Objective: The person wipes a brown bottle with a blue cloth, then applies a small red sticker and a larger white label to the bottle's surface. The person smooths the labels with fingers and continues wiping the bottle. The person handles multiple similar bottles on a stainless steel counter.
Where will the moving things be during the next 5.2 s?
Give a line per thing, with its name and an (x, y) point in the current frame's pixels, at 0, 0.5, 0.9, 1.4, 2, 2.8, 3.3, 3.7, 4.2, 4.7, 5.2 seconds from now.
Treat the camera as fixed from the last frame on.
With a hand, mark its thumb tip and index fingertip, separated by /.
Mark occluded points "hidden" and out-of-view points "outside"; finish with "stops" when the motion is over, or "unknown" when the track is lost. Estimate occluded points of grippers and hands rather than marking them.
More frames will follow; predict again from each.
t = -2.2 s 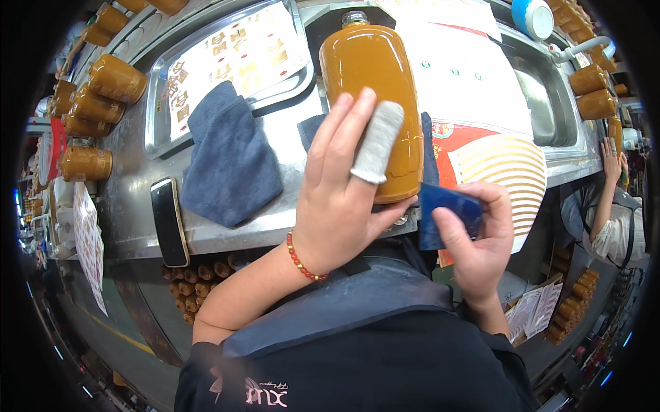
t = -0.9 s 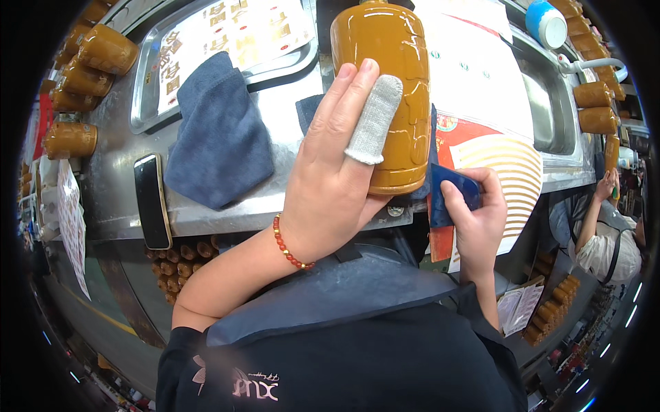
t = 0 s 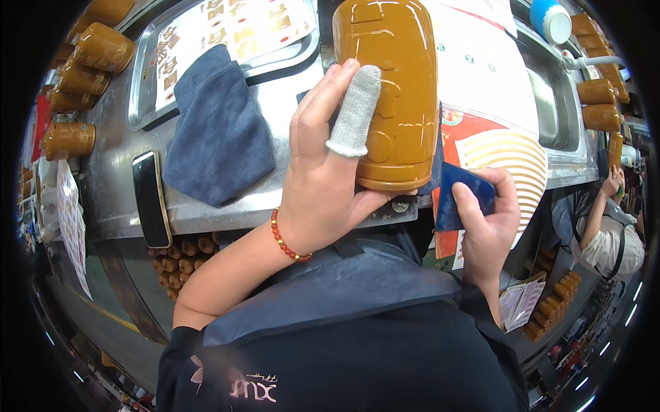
brown glazed bottle: (389, 93) (389, 89) (389, 86) (387, 86) (383, 83) (384, 84) (378, 86) (383, 81) (369, 109) (364, 125) (372, 109)
blue squeegee card: (464, 198) (464, 204) (466, 200) (473, 196) (471, 205) (468, 209) (449, 193) (518, 130) (523, 53) (511, 28) (537, 50)
square gold character decal: hidden hidden hidden hidden hidden hidden hidden hidden (503, 27) (494, 15) (525, 31)
left hand: (404, 183)/(374, 75) (397, 182)/(363, 75) (398, 177)/(370, 78) (379, 198)/(373, 147) (399, 171)/(411, 128) (406, 168)/(418, 106) (384, 192)/(391, 147) (394, 201)/(409, 184) (372, 212)/(376, 181) (365, 207)/(366, 187) (380, 206)/(353, 133)
right hand: (454, 186)/(468, 175) (450, 197)/(468, 183) (451, 193)/(465, 181) (467, 184)/(480, 176) (464, 195)/(480, 176) (456, 201)/(471, 180) (439, 184)/(451, 173) (535, 107)/(519, 98) (517, 25)/(518, 39) (497, 10)/(505, 15) (532, 32)/(531, 32)

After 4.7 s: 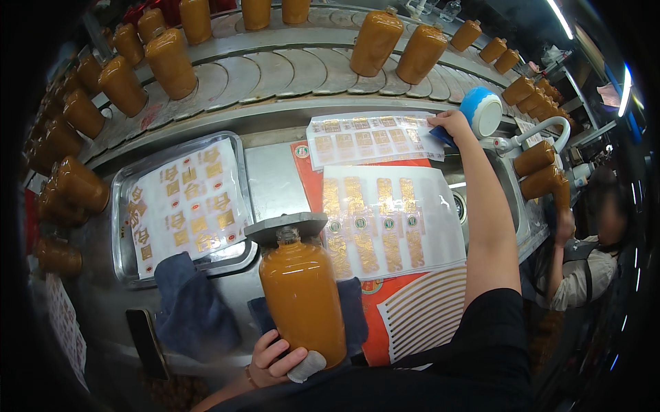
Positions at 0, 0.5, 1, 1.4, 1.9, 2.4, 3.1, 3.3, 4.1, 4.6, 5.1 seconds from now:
blue squeegee card: (441, 135) (469, 146) (489, 197) (419, 304) (374, 299) (381, 307) (371, 318) (371, 317) (372, 318) (371, 320) (370, 323)
square gold character decal: (424, 127) (456, 131) (473, 187) (360, 294) (323, 277) (324, 276) (322, 269) (324, 267) (322, 272) stops
left hand: (312, 357)/(307, 350) (323, 357)/(286, 331) (332, 350)/(275, 285) (335, 351)/(277, 290) (327, 309)/(289, 267) (317, 304)/(287, 258) (315, 302)/(291, 265) (314, 295)/(292, 261) (317, 304)/(287, 262) (307, 299)/(288, 262) (310, 302)/(289, 261)
right hand: (426, 121)/(435, 122) (462, 129)/(462, 128) (480, 181)/(481, 180) (375, 285)/(358, 274) (328, 283)/(311, 259) (331, 282)/(328, 230) (326, 296)/(326, 233) (328, 296)/(325, 232) (328, 300)/(325, 233) (328, 302)/(327, 230) (325, 308)/(326, 230)

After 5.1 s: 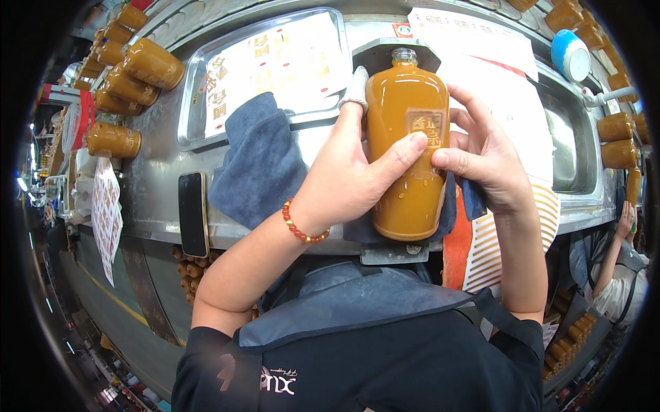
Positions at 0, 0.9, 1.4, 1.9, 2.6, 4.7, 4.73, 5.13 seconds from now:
blue squeegee card: (472, 196) (473, 198) (471, 200) (473, 196) (471, 194) (483, 175) (478, 183) (452, 217)
left hand: (421, 141)/(395, 108) (421, 156)/(391, 118) (421, 152)/(393, 105) (422, 130)/(391, 97) (424, 140)/(390, 96) (414, 148)/(385, 105) (415, 154)/(385, 108) (422, 166)/(388, 114)
right hand: (433, 156)/(437, 87) (432, 161)/(437, 91) (430, 165)/(436, 92) (434, 154)/(436, 93) (429, 151)/(433, 92) (480, 156)/(475, 130) (476, 171)/(473, 141) (444, 216)/(455, 180)

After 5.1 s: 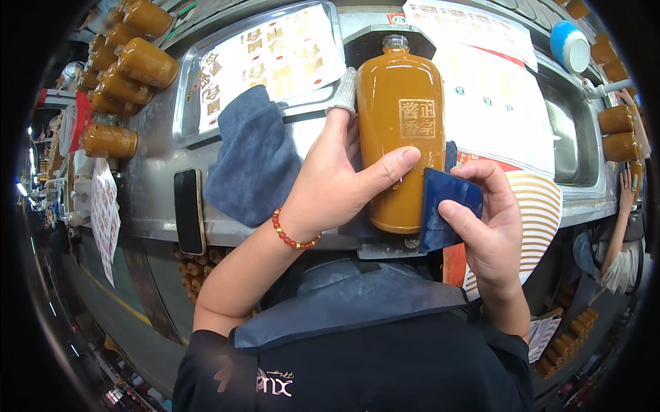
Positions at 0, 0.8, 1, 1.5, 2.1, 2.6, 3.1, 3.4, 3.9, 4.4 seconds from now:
blue squeegee card: (451, 209) (448, 208) (448, 207) (448, 208) (446, 132) (439, 151) (411, 221) (431, 195) (396, 139) (427, 145)
square gold character decal: (418, 118) (417, 116) (417, 116) (418, 118) (415, 122) (418, 128) (419, 127) (423, 127) (420, 130) (418, 133)
left hand: (417, 155)/(382, 104) (417, 157)/(385, 107) (418, 155)/(384, 109) (418, 156)/(383, 106) (414, 237)/(359, 110) (412, 226)/(369, 109) (408, 223)/(362, 113) (409, 225)/(367, 115) (412, 226)/(366, 118) (408, 228)/(358, 118)
right hand: (442, 208)/(453, 170) (441, 206)/(453, 169) (441, 205)/(452, 170) (440, 208)/(452, 173) (454, 128)/(449, 98) (453, 171)/(436, 157) (438, 241)/(415, 218) (433, 236)/(404, 217) (412, 106)/(406, 77) (436, 134)/(429, 104)

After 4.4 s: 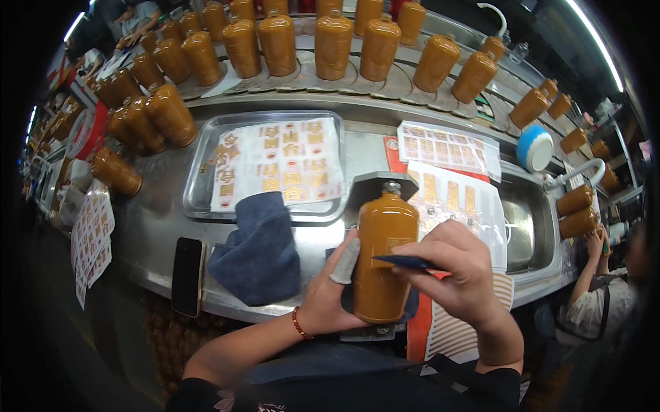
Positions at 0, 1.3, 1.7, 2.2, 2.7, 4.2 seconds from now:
brown glazed bottle: (385, 257) (374, 254) (391, 250) (412, 252) stops
blue squeegee card: (404, 263) hidden (454, 301) (479, 316) (445, 160) (304, 150)
left hand: (381, 316)/(357, 236) (378, 315)/(360, 237) (391, 308)/(404, 265) (330, 296)/(315, 250) (358, 307)/(356, 286) (214, 187)/(208, 182)
right hand: (411, 254)/(410, 237) (381, 353)/(378, 337) (466, 282)/(458, 270) (502, 290)/(487, 297) (384, 128)/(389, 139) (277, 157)/(287, 143)

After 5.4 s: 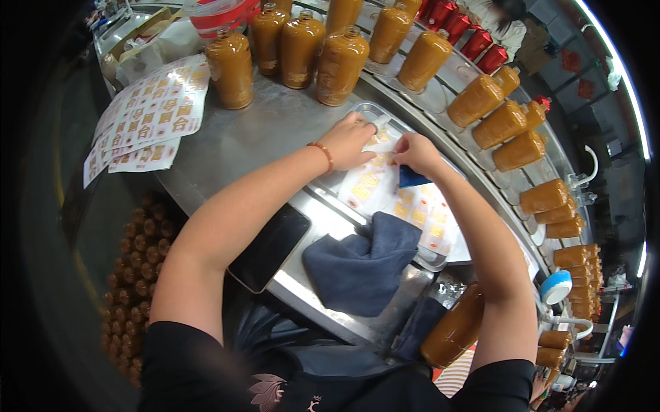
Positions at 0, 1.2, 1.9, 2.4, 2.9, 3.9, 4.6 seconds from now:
blue squeegee card: (412, 175) (414, 166) (407, 162) (398, 164) (397, 167) (534, 335) (504, 375)
small gold and red decal: (378, 162) (378, 162) (377, 151) (369, 150) (370, 154) (572, 322) (536, 347)
left hand: (372, 158)/(368, 139) (370, 185)/(365, 143) (378, 143)/(365, 124) (371, 120)/(360, 117) (371, 128)/(362, 119) (505, 296)/(515, 254) (483, 339)/(509, 296)
right hand: (393, 163)/(398, 154) (390, 155)/(396, 144) (388, 149)/(390, 148) (379, 153)/(385, 145) (378, 152)/(379, 148) (515, 315)/(541, 298) (510, 338)/(510, 329)

